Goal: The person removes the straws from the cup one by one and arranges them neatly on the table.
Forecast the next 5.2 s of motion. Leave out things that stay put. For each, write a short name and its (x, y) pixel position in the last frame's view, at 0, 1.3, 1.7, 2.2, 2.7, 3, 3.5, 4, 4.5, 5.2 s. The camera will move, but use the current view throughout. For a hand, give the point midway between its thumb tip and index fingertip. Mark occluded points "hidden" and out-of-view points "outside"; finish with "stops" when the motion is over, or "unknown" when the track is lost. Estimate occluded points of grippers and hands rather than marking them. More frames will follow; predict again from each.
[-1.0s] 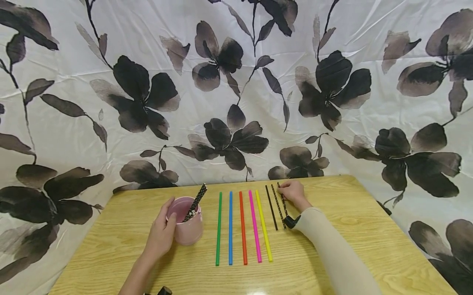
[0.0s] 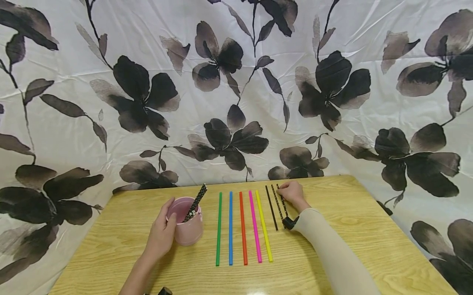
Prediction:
black patterned paper straw: hidden hidden hidden hidden hidden hidden (194, 203) (195, 203) (205, 191) (243, 174)
right hand: (270, 189) (271, 188) (266, 184) (234, 182) (207, 191) (198, 193) (195, 194) (192, 196) (210, 176) (246, 159)

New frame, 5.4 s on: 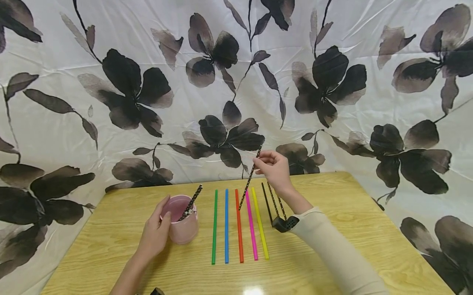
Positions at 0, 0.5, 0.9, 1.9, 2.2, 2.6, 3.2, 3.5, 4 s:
black patterned paper straw: (250, 178) (270, 181) (279, 189) (287, 198) (286, 199) stops
right hand: (249, 158) (262, 160) (272, 163) (274, 178) (273, 180) (273, 183) stops

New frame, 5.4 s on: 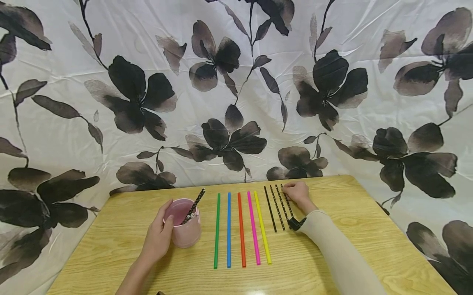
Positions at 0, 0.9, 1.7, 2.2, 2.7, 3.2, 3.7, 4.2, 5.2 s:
black dotted paper straw: hidden (194, 206) (194, 206) (194, 206) (197, 201) (221, 183) (257, 186) (281, 191) (294, 202)
right hand: (274, 187) (225, 188) (197, 195) (194, 198) (200, 188) (226, 165) (250, 161) (269, 165) (280, 181)

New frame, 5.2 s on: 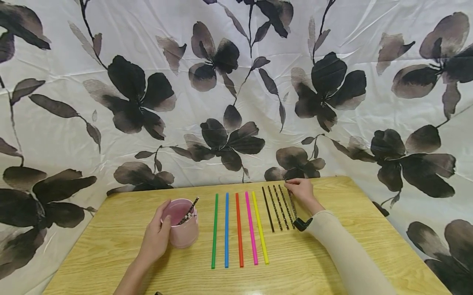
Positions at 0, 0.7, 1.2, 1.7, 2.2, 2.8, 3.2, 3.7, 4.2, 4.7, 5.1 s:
right hand: (278, 182) (278, 187) (277, 188) (276, 188) (277, 189) (277, 189) (277, 189) (278, 189) (264, 180) (225, 188) (202, 197)

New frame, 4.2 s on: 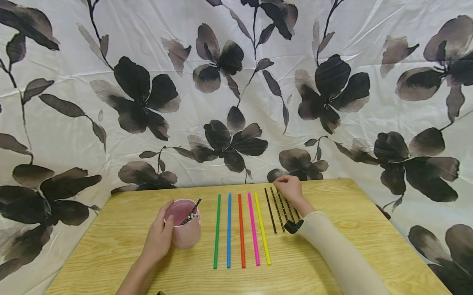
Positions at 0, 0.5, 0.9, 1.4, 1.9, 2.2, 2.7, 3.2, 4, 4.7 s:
black patterned paper straw: (192, 211) (192, 211) (192, 211) (192, 211) (192, 211) (191, 212) (194, 207) (237, 186) (284, 236) (288, 272)
right hand: (266, 181) (227, 188) (205, 197) (192, 202) (190, 205) (187, 209) (192, 197) (236, 166) (269, 204) (269, 234)

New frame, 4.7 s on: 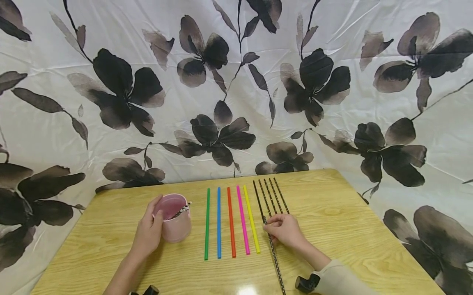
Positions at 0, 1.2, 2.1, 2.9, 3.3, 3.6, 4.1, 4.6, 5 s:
black patterned paper straw: (275, 259) (277, 265) (278, 265) (267, 235) stops
black and white striped straw: (181, 211) (181, 211) (181, 211) (181, 211) (181, 211) (181, 211) (181, 212) (183, 209) (196, 197)
right hand: (257, 225) (258, 230) (258, 231) (239, 207) (206, 204) (187, 203) (179, 207) (182, 203) (200, 187)

